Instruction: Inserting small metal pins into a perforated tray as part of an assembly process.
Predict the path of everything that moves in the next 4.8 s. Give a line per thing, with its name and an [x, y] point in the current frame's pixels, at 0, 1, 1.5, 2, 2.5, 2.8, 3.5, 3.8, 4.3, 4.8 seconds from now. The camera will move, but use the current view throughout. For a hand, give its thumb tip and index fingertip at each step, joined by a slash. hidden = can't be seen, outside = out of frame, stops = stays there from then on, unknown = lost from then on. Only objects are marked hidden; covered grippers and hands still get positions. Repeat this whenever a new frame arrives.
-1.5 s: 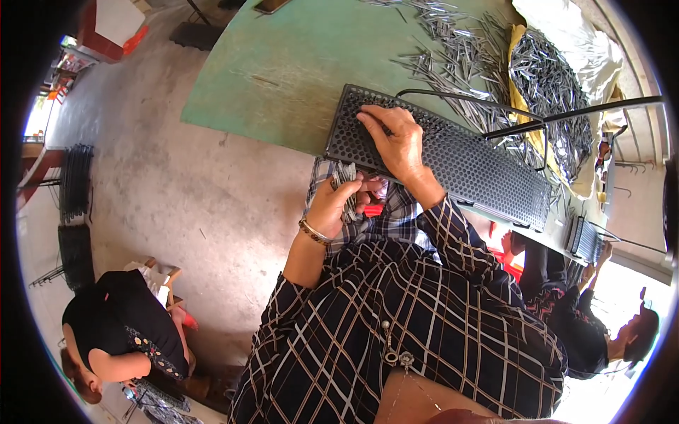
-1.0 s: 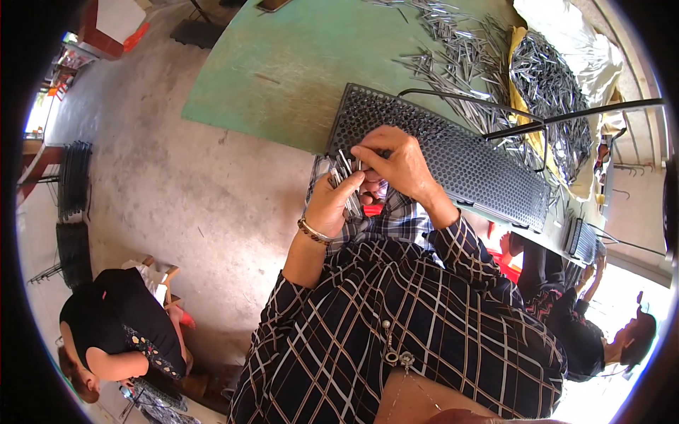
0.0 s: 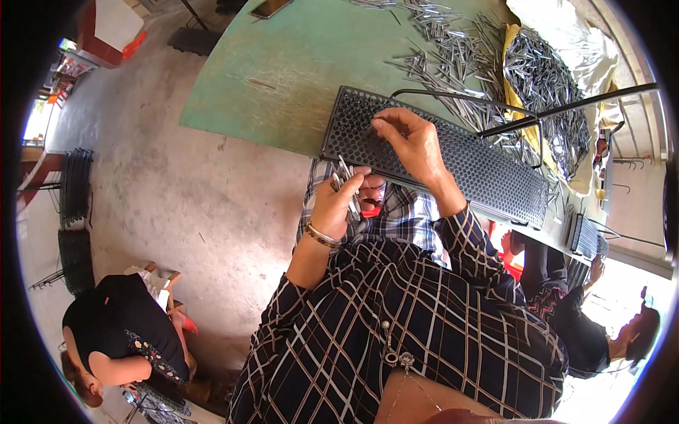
metal pin: hidden hidden hidden hidden hidden hidden [380, 139] [366, 158] [371, 162] [387, 138]
right hand: [379, 126]/[379, 120] [374, 129]/[375, 120] [369, 135]/[371, 125] [370, 135]/[373, 125] [363, 138]/[359, 128] [372, 136]/[371, 127] [387, 132]/[388, 125] [376, 149]/[373, 145] [383, 150]/[377, 150] [401, 128]/[400, 121]

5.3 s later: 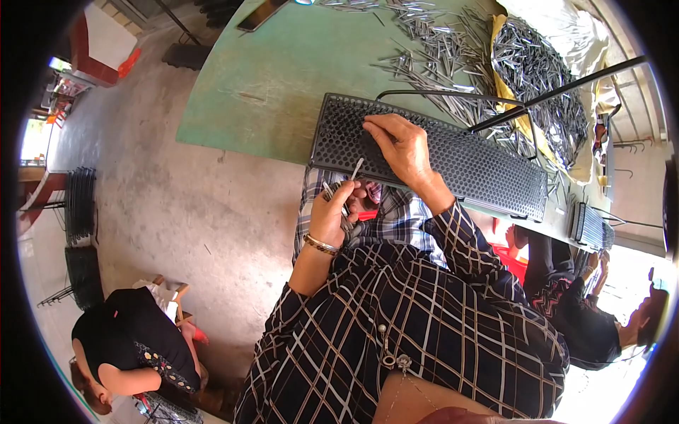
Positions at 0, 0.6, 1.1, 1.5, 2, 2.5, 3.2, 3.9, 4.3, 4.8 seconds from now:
bundle of metal pins: [337, 204] [341, 205] [346, 199] [351, 205] [361, 207] [362, 209] [359, 205] [360, 194] [361, 198] [364, 198]
metal pin: [356, 170] [362, 169] [375, 149] hidden hidden hidden hidden hidden hidden hidden
left hand: [350, 182]/[357, 185] [355, 184]/[361, 186] [358, 178]/[368, 181] [360, 192]/[372, 189] [375, 195]/[384, 193] [373, 200]/[382, 192] [373, 197]/[382, 190] [366, 181]/[378, 182] [368, 186]/[379, 186] [374, 184]/[383, 184]
right hand: [372, 128]/[371, 120] [364, 136]/[366, 130] [382, 137]/[381, 130] [370, 148]/[368, 137] [376, 151]/[371, 152] [391, 134]/[391, 124] [369, 174]/[370, 168] [392, 147]/[391, 145] [384, 138]/[388, 130] [386, 149]/[385, 147]

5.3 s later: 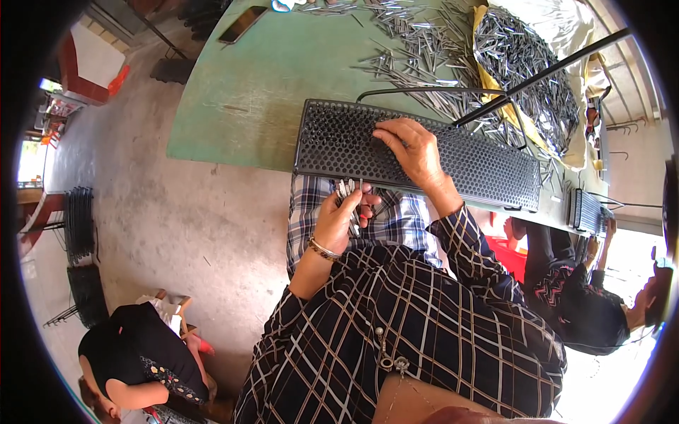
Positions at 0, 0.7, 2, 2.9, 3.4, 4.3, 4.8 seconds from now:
bundle of metal pins: [349, 204] [354, 207] [318, 208] [321, 206] [328, 209] stops
left hand: [359, 190]/[369, 189] [364, 196]/[372, 188] [323, 191]/[334, 181] [327, 191]/[338, 182] [333, 192]/[347, 183] [330, 193]/[345, 188] [334, 189]/[345, 182]
right hand: [381, 135]/[383, 126] [378, 141]/[379, 131] [320, 128]/[323, 122] [311, 144]/[309, 135] [313, 147]/[307, 138] [317, 174]/[320, 169] [333, 124]/[336, 120]

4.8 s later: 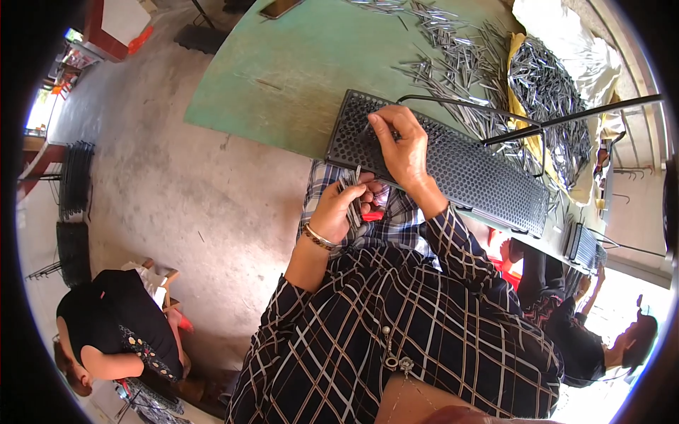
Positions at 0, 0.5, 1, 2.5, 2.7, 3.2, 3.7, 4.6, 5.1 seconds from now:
bundle of metal pins: [351, 199] [348, 199] [347, 194] [350, 196] [355, 196] [353, 186] [352, 184] [353, 196] [354, 197]
right hand: [375, 119]/[378, 115] [363, 134]/[367, 128] [360, 146]/[365, 138] [364, 142]/[363, 132] [360, 163]/[361, 158] [376, 165]/[374, 161] [375, 167]/[373, 161] [380, 141]/[378, 132] [384, 144]/[380, 136]

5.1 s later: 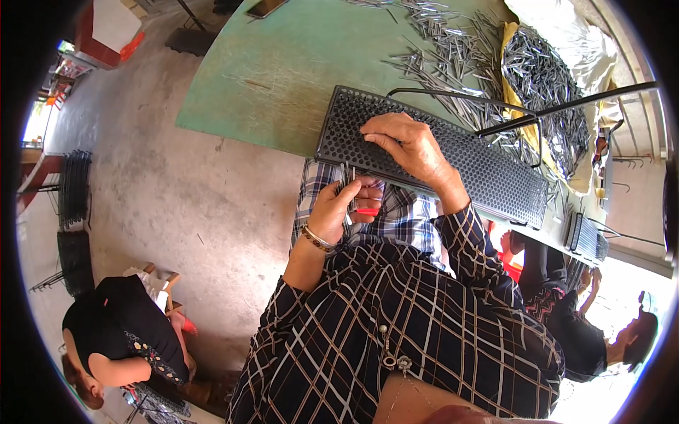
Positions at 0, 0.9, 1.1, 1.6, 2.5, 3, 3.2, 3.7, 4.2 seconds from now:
bundle of metal pins: [346, 194] [347, 194] [348, 194] [351, 194] [362, 192] [354, 197] stops
metal pin: hidden hidden hidden hidden [372, 175] [380, 140] [378, 136] [379, 137] hidden
left hand: [358, 179]/[372, 182] [359, 180]/[373, 182] [360, 180]/[374, 183] [363, 181]/[376, 184] [375, 181]/[387, 182] [366, 180]/[380, 181] stops
right hand: [373, 140]/[369, 131] [370, 137]/[367, 129] [369, 143]/[367, 132] [367, 144]/[369, 133] [377, 161]/[376, 163] [386, 126]/[387, 122] [385, 123]/[388, 119] [386, 127]/[388, 122] [379, 144]/[381, 135]

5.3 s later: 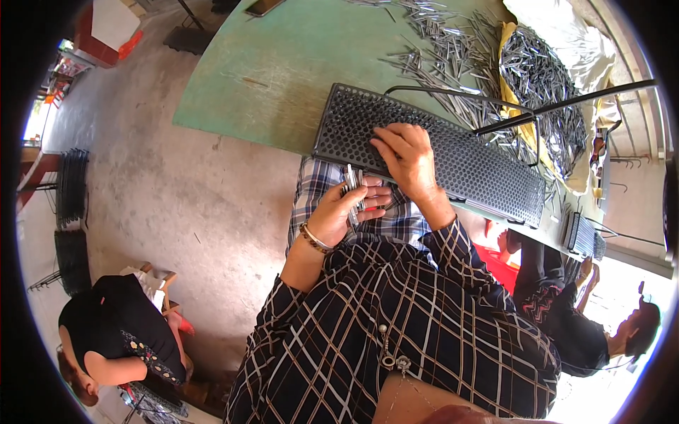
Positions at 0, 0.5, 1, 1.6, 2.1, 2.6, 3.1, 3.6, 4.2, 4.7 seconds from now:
bundle of metal pins: [352, 195] [340, 196] [327, 195] [329, 192] [330, 193] [332, 194] [325, 189] [319, 185] [335, 207] [346, 201]
metal pin: hidden [350, 174] [329, 128] [336, 127] [335, 127] hidden hidden hidden hidden hidden
left hand: [365, 184]/[379, 181] [348, 180]/[366, 179] [334, 176]/[351, 170] [337, 176]/[355, 172] [339, 175]/[358, 173] [341, 177]/[359, 174] [336, 176]/[354, 172] [331, 162]/[343, 159] [341, 179]/[351, 183] [354, 178]/[371, 180]
right hand: [380, 145]/[380, 133] [347, 162]/[350, 160] [336, 114]/[338, 108] [343, 114]/[344, 107] [342, 117]/[342, 108] [327, 134]/[327, 124] [331, 122]/[335, 116] [348, 143]/[348, 138] [365, 192]/[349, 176] [375, 181]/[372, 167]

